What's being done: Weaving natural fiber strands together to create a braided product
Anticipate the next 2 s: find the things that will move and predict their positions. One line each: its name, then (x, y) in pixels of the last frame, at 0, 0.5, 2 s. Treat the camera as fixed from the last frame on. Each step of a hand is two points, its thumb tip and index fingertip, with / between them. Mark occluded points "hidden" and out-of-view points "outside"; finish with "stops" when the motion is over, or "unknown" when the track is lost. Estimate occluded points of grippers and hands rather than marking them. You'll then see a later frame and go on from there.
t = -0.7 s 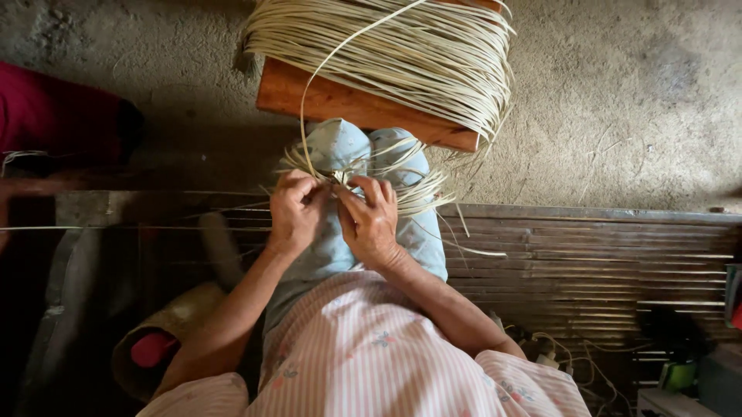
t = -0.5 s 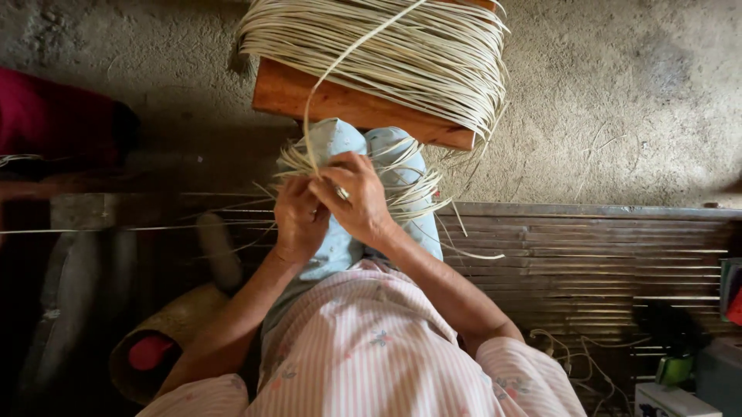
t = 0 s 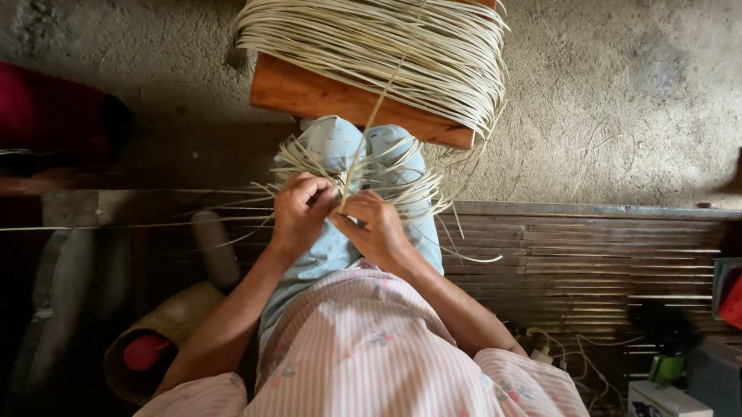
right hand: (332, 218)/(334, 217) (345, 202)/(357, 199) (338, 193)/(336, 200)

